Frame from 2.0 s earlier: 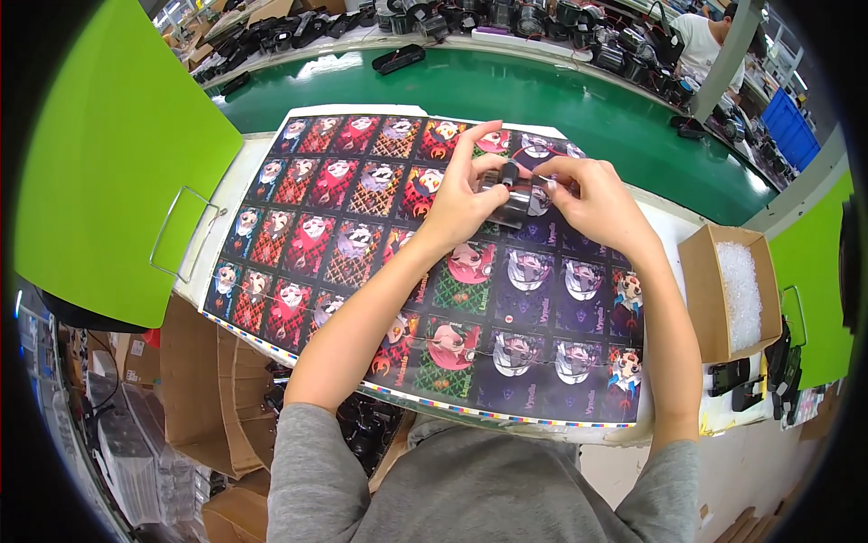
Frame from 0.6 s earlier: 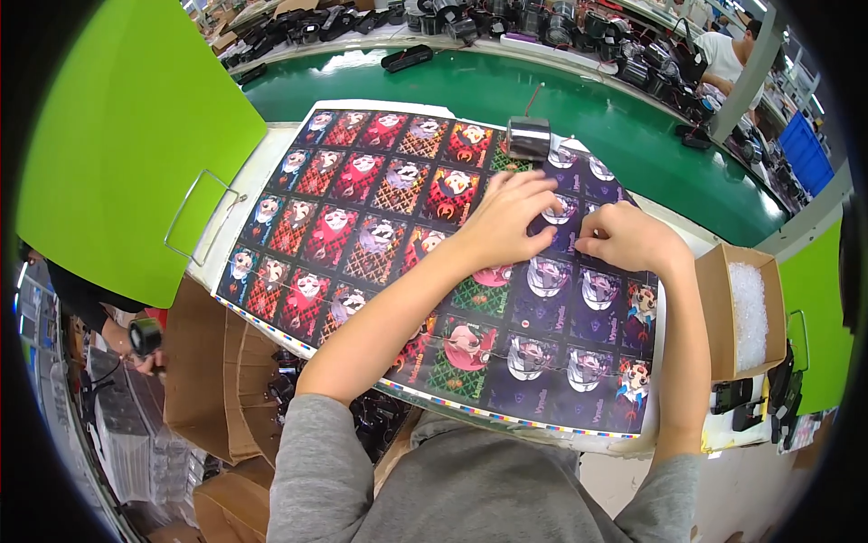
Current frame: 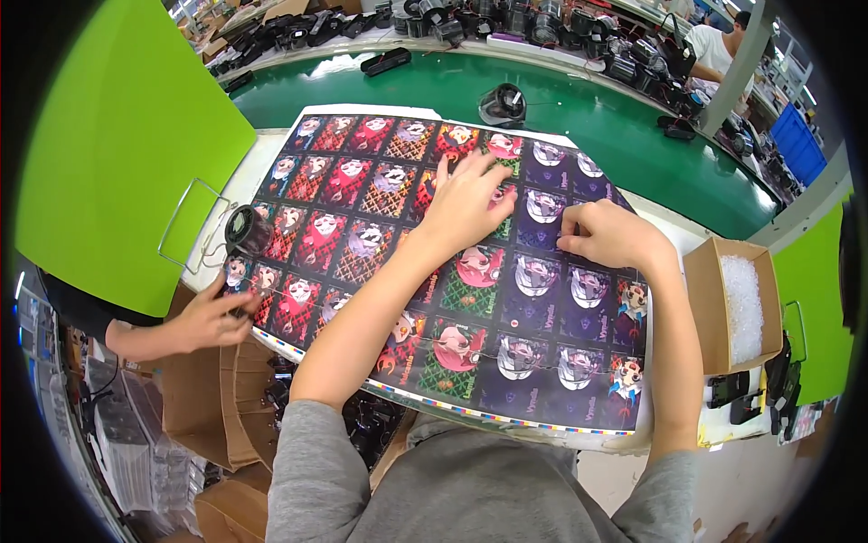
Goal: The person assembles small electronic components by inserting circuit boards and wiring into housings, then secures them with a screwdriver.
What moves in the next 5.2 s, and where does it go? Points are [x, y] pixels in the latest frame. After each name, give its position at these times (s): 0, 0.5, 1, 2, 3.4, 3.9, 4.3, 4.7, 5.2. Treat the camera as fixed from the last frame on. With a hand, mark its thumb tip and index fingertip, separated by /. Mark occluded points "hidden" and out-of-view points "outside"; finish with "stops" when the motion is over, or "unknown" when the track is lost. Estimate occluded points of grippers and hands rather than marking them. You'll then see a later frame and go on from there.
black and clear cylindrical housing with wires: hidden hidden hidden [437, 427] [499, 241] [494, 238] [496, 237] [547, 264] [532, 223]
thin metal screwdriver tool: hidden hidden hidden hidden [574, 167] [562, 173] [561, 176] [583, 153] [599, 135]
left hand: [511, 198]/[505, 172] [424, 504]/[417, 488] [396, 411]/[377, 395] [435, 460]/[467, 378] [534, 198]/[539, 202] [527, 197]/[532, 199] [528, 201]/[536, 198] [543, 254]/[562, 207] [553, 215]/[552, 181]
right hand: [564, 245]/[571, 241] [591, 243]/[592, 235] [730, 309]/[732, 294] [732, 318]/[737, 317] [551, 177]/[551, 164] [541, 189]/[535, 175] [542, 180]/[541, 176] [564, 151]/[564, 144] [576, 138]/[579, 123]

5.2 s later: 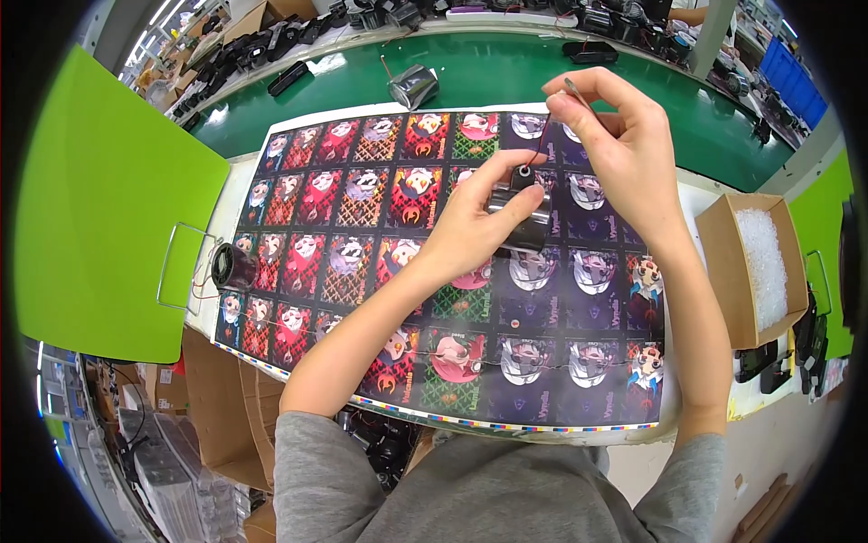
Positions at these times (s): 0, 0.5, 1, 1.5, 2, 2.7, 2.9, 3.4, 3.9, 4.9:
black and clear cylindrical housing with wires: [519, 210] [504, 202] [503, 194] [501, 194] [497, 189] [497, 195] [502, 201] [505, 202] [507, 204] [492, 190]
thin metal screwdriver tool: [579, 98] [533, 164] [522, 163] [518, 171] hidden hidden hidden hidden hidden hidden
left hand: [543, 197]/[536, 158] [494, 165]/[501, 152] [500, 170]/[499, 147] [504, 174]/[501, 152] [495, 165]/[492, 141] [495, 172]/[497, 151] [503, 173]/[509, 153] [499, 169]/[504, 154] [503, 170]/[507, 154] [499, 181]/[501, 159]
right hand: [552, 105]/[553, 87] [528, 161]/[521, 160] [532, 164]/[517, 151] [526, 170]/[511, 157] [530, 159]/[514, 143] [530, 151]/[519, 138] [561, 112]/[546, 99] [525, 166]/[504, 149] [527, 169]/[504, 151] [534, 171]/[518, 159]

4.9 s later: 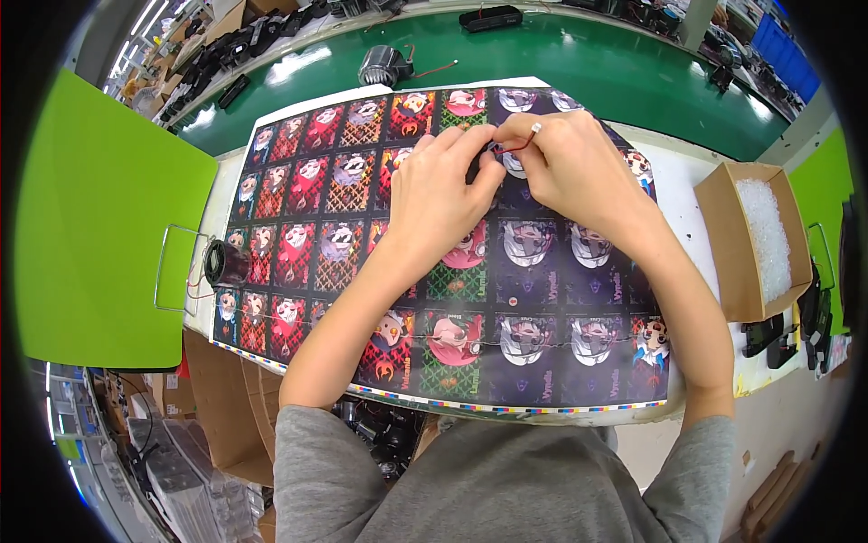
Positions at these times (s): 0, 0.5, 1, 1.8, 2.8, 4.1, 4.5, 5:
black and clear cylindrical housing with wires: [481, 166] [485, 187] [483, 206] [456, 190] [459, 182] [515, 188] [501, 174] [500, 176]
thin metal screwdriver tool: hidden hidden hidden hidden [508, 63] [575, 37] [530, 141] hidden
left hand: [488, 156]/[489, 134] [477, 128]/[496, 133] [504, 136]/[513, 125] [455, 99]/[459, 94] [464, 103]/[469, 98] [517, 151]/[533, 128] [483, 143]/[497, 122] [499, 150]/[497, 128]
right hand: [524, 144]/[507, 133] [651, 89]/[660, 92] [748, 237]/[762, 242] [741, 152]/[740, 148] [476, 91]/[466, 61] [523, 38]/[524, 40] [538, 138]/[525, 117] [535, 163]/[508, 133]

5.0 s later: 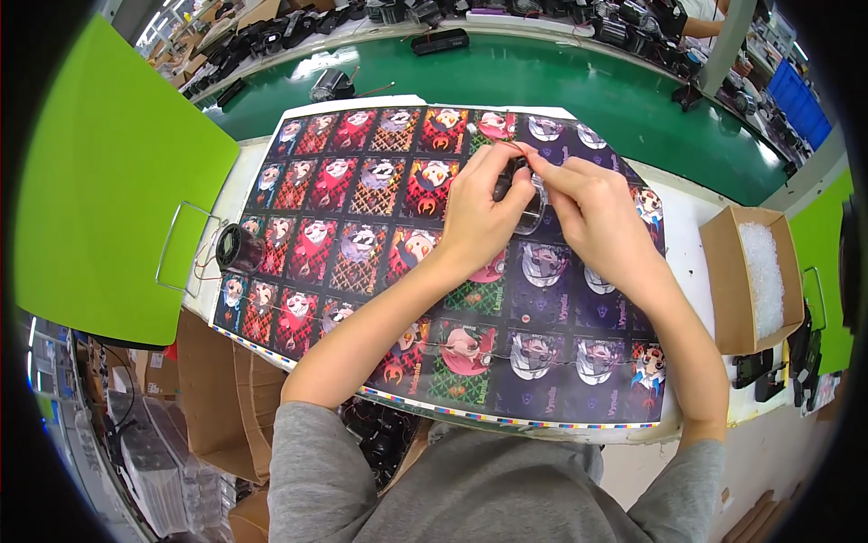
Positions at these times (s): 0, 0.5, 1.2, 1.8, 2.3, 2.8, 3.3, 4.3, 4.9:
black and clear cylindrical housing with wires: [525, 198] [520, 198] [517, 201] [527, 204] [526, 208] [532, 207] [521, 203] [401, 89] [398, 74]
left hand: [527, 174]/[527, 153] [519, 174]/[522, 148] [518, 174]/[524, 150] [520, 172]/[520, 143] [520, 170]/[524, 147] [518, 167]/[517, 164] [510, 154]/[512, 154] [402, 66]/[400, 74] [407, 448]/[411, 434]
right hand: [559, 190]/[538, 159] [544, 191]/[528, 158] [619, 136]/[606, 103] [547, 193]/[536, 156] [549, 193]/[541, 155] [552, 171]/[536, 157] [542, 173]/[530, 150] [759, 253]/[760, 247] [739, 285]/[747, 287]

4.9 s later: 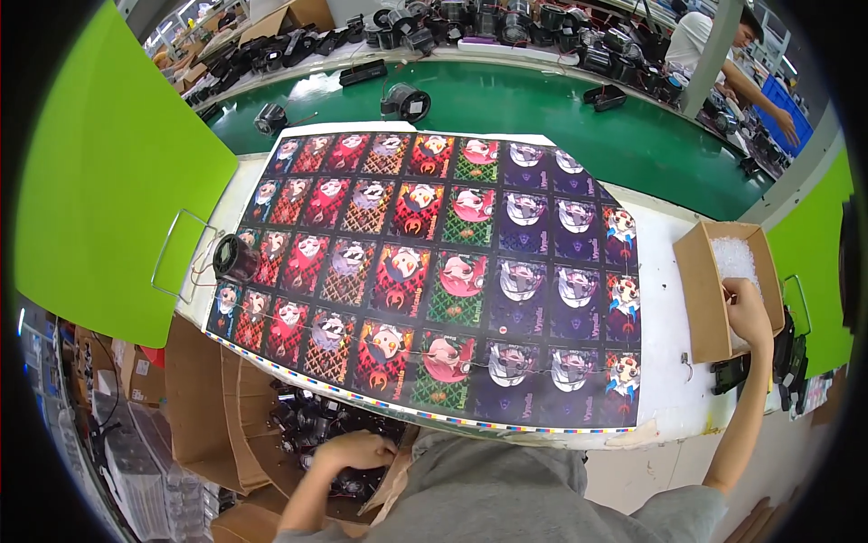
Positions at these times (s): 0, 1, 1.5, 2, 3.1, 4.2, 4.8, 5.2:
black and clear cylindrical housing with wires: hidden [373, 433] [516, 273] [525, 281] [521, 274] [519, 248] [505, 230] [508, 231]
thin metal screwdriver tool: hidden [612, 299] [598, 290] [607, 168] [581, 190] [622, 160] [531, 192] [534, 202]
left hand: [391, 459]/[396, 446] [379, 449]/[377, 412] [519, 308]/[527, 238] [533, 188]/[521, 163] [521, 202]/[505, 190] [531, 224]/[540, 212] [488, 173]/[517, 186] [491, 175]/[505, 184]
right hand: [716, 299]/[725, 301] [610, 299]/[608, 289] [604, 289]/[593, 280] [574, 186]/[567, 178] [527, 201]/[522, 187] [579, 142]/[572, 140] [526, 196]/[513, 177] [524, 204]/[518, 184]

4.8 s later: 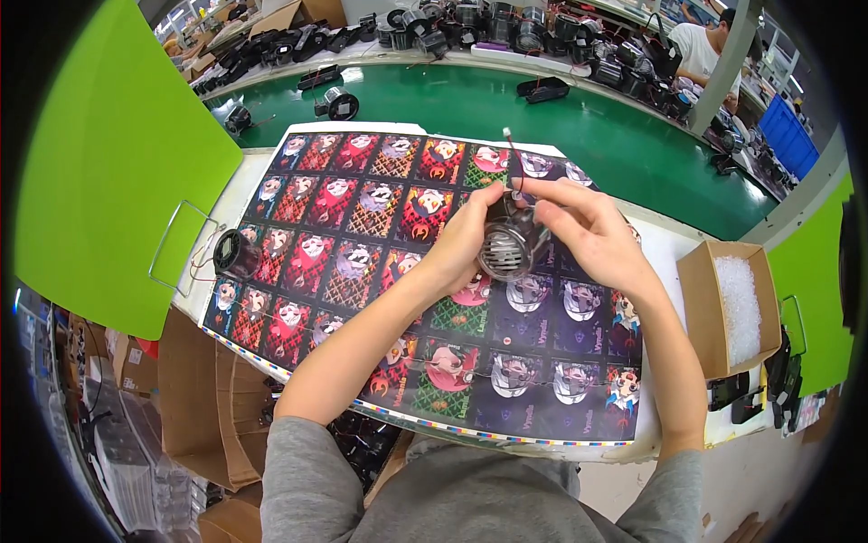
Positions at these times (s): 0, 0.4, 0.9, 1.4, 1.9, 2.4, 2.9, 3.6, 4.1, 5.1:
black and clear cylindrical housing with wires: [511, 242] [515, 242] [530, 257] [532, 239] [537, 248] [525, 254] [523, 240] [523, 230] [514, 225] [522, 238]
thin metal screwdriver tool: [540, 204] [543, 215] [561, 209] [580, 203] [597, 191] [565, 199] [559, 214] [540, 215] hidden hidden
left hand: [496, 182]/[524, 197] [499, 184]/[513, 194] [526, 199]/[542, 198] [533, 224]/[531, 199] [534, 219]/[544, 193] [515, 207]/[532, 200] [510, 202]/[531, 192] [520, 210]/[524, 191] [512, 209]/[510, 192] [523, 214]/[526, 197]
right hand: [535, 208]/[523, 188] [533, 216]/[528, 195] [542, 213]/[539, 200] [545, 197]/[545, 195] [547, 187]/[545, 192] [546, 200]/[538, 198] [549, 218]/[529, 194] [548, 226]/[534, 198] [536, 224]/[524, 194] [551, 222]/[544, 209]

